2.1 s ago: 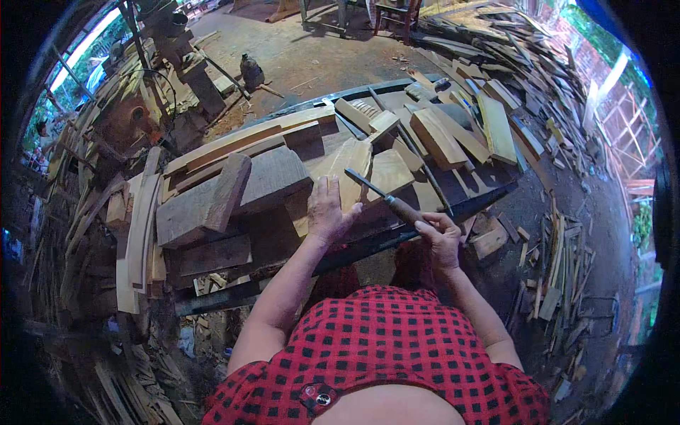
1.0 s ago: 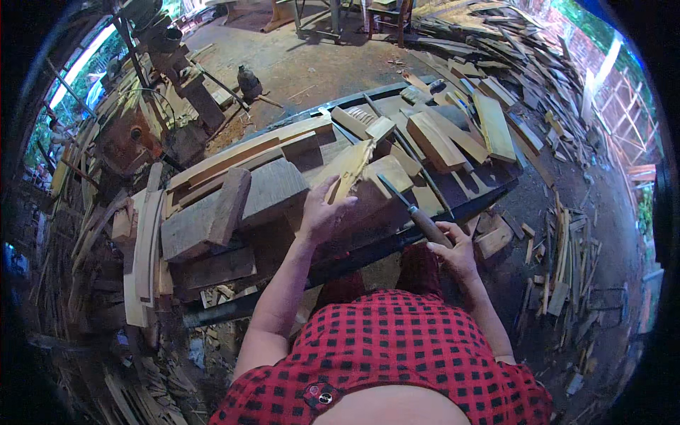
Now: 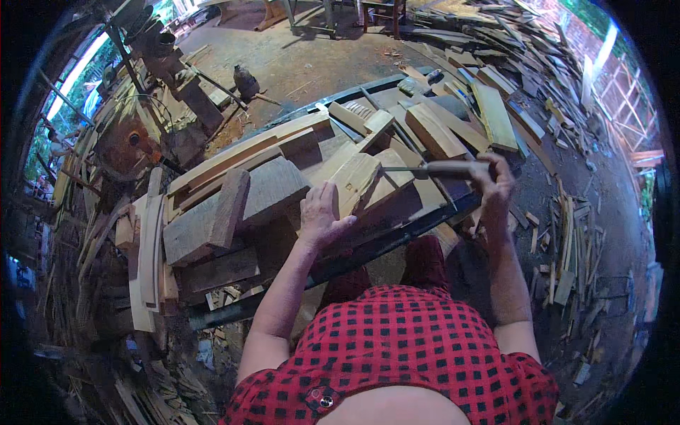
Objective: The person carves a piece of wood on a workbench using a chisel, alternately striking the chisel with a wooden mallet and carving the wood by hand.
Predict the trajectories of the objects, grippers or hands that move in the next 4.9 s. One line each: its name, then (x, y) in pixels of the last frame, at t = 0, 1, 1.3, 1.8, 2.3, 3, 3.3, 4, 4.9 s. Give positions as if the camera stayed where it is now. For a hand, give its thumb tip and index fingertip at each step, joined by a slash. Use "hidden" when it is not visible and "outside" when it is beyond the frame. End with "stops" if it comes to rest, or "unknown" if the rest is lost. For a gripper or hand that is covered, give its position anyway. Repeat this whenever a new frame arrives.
wooden-handled chisel: (436, 169) (390, 153) (374, 146) (346, 149) (369, 130) (379, 131) (378, 132) (379, 133) (368, 155)
pale notched wood workpiece: (353, 183) (337, 188) (355, 196) stops
rectangular wooden block mallet: (436, 133) (436, 133) (436, 133) (432, 132) (430, 132) (473, 50) (502, 42) (425, 82) (434, 115)
left hand: (351, 220)/(332, 182) (351, 224)/(335, 183) (349, 225)/(334, 183) (378, 156)/(370, 134) (389, 147)/(381, 136) (397, 151)/(390, 138) (401, 148)/(389, 141) (397, 154)/(390, 139) (393, 167)/(390, 148)
right hand: (475, 166)/(479, 155) (419, 125)/(419, 119) (387, 115)/(393, 107) (332, 123)/(343, 107) (424, 147)/(440, 119) (439, 75)/(441, 54) (464, 85)/(459, 55) (454, 114)/(449, 90) (359, 148)/(366, 130)

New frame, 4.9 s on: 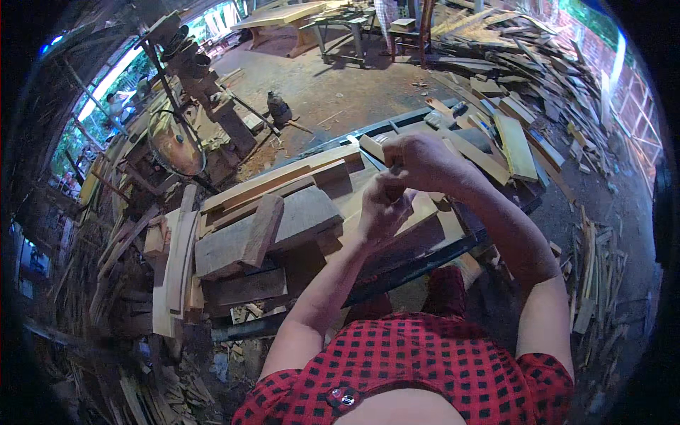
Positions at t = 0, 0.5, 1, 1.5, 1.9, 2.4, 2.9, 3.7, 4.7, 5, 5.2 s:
wooden-handled chisel: (394, 189) (385, 195) (382, 198) (383, 205) (384, 208) (384, 206) (382, 206) (386, 206) (430, 193) (440, 218) (442, 237)
pale notched wood workpiece: (367, 221) (367, 221) (367, 221) (367, 221) (367, 221) (367, 221) (367, 221) (367, 221) (381, 219) stops
left hand: (417, 200)/(415, 182) (365, 332)/(365, 329) (371, 333)/(371, 331) (371, 336)/(370, 333) (355, 354)/(354, 351) (348, 360)/(347, 357) (347, 358)/(346, 354) (354, 325)/(350, 320) (389, 233)/(368, 205) (389, 231)/(360, 197) (383, 242)/(369, 206)
right hand: (387, 182)/(393, 166) (380, 175)/(383, 171) (385, 195)/(376, 171) (377, 187)/(371, 173) (369, 185)/(372, 172) (373, 187)/(372, 174) (374, 186)/(370, 175) (371, 184)/(372, 171) (451, 173)/(457, 174) (469, 208)/(470, 212) (470, 233)/(467, 238)

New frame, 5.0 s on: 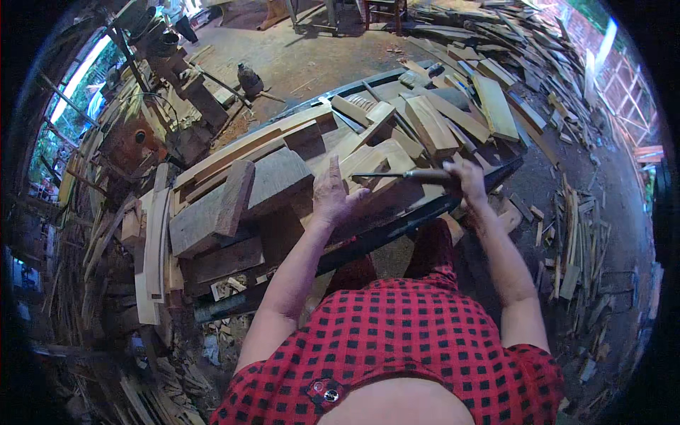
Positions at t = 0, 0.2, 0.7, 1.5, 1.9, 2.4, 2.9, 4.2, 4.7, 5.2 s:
wooden-handled chisel: (419, 175) (422, 195) (430, 202) (429, 170) (386, 147) (371, 146) (346, 152) (353, 127) (353, 121) (351, 119)
rectangular wooden block mallet: (431, 125) (431, 125) (431, 125) (431, 125) (431, 125) hidden hidden (361, 80) (373, 63) (414, 69)
left hand: (366, 190)/(333, 157) (361, 202)/(344, 166) (359, 207)/(357, 181) (357, 202)/(338, 163) (359, 200)/(338, 157) (356, 201)/(336, 159) (368, 135)/(354, 104) (380, 126)/(374, 120) (378, 130)/(371, 124) (375, 127)/(367, 125)
right hand: (448, 164)/(450, 169) (450, 191)/(448, 196) (460, 200)/(457, 206) (468, 164)/(472, 160) (405, 129)/(415, 113) (378, 129)/(386, 118) (320, 119)/(326, 106) (398, 102)/(391, 73) (404, 83)/(404, 58) (424, 94)/(427, 79)

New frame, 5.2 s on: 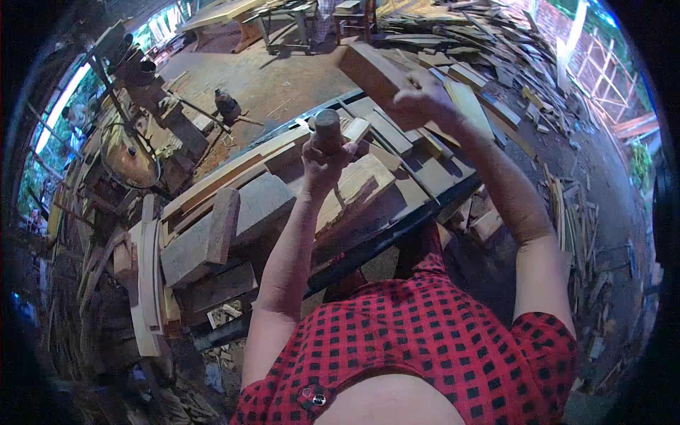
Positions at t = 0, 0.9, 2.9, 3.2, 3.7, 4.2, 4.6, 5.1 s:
wooden-handled chisel: (328, 140) (340, 156) (368, 181) (368, 182) (344, 176) (347, 160) (348, 158) (362, 157)
pale notched wood workpiece: (346, 192) (346, 192) (339, 196) (338, 196) (338, 196) (317, 196) stops
rectangular wooden block mallet: (385, 85) (396, 138) (396, 138) (396, 138) (396, 138) (396, 138) (403, 137) (519, 68)
left hand: (352, 146)/(343, 144) (351, 187)/(337, 163) (348, 212)/(323, 188) unknown
right hand: (397, 108)/(399, 93) (337, 152)/(335, 136) (394, 173)/(397, 164) (393, 177)/(395, 169) (353, 166)/(360, 152) (367, 107)/(364, 107) (404, 157)/(421, 129) (472, 136)/(467, 75)

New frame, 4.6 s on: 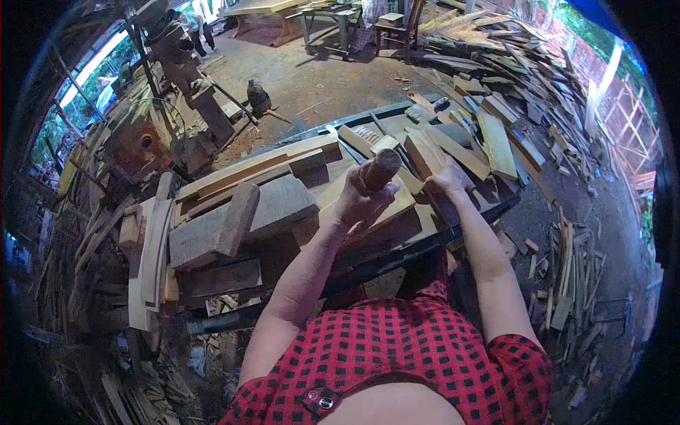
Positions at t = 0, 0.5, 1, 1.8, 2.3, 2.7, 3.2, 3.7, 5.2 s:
wooden-handled chisel: (375, 175) (388, 177) (389, 178) (385, 180) (369, 201) (381, 206) (408, 219) (424, 227) (369, 224)
pale notched wood workpiece: (372, 210) (372, 210) (372, 210) (372, 210) (357, 203) (359, 200) stops
rectangular wooden block mallet: (429, 161) (558, 122) (481, 138) (442, 153) stops
left hand: (393, 187)/(391, 174) (401, 193)/(403, 176) (405, 193)/(403, 176) (405, 195)/(400, 183) (369, 220)/(357, 192) (360, 228)/(354, 205) stops
right hand: (427, 181)/(448, 156) (501, 179)/(506, 117) (462, 201)/(483, 161) (427, 161)/(435, 130) (367, 198)/(377, 184) (377, 207)/(386, 196) (429, 231)/(438, 223) (456, 228)/(456, 228) (356, 263)/(365, 251)

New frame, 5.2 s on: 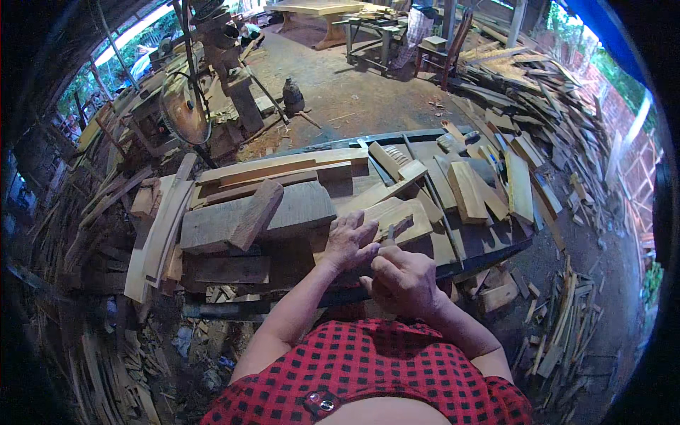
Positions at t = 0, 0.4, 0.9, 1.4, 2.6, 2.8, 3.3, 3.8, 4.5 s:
wooden-handled chisel: (389, 245) (392, 244) (392, 243) (396, 243) (400, 243) (399, 244) (403, 242) (404, 242) (408, 241)
right hand: (369, 280)/(380, 270) (376, 279)/(387, 267) (377, 278)/(389, 263) (382, 276)/(397, 261) (388, 272)/(404, 256) (389, 271)/(405, 254) (393, 266)/(412, 252) (395, 266)/(414, 250) (397, 264)/(416, 248)

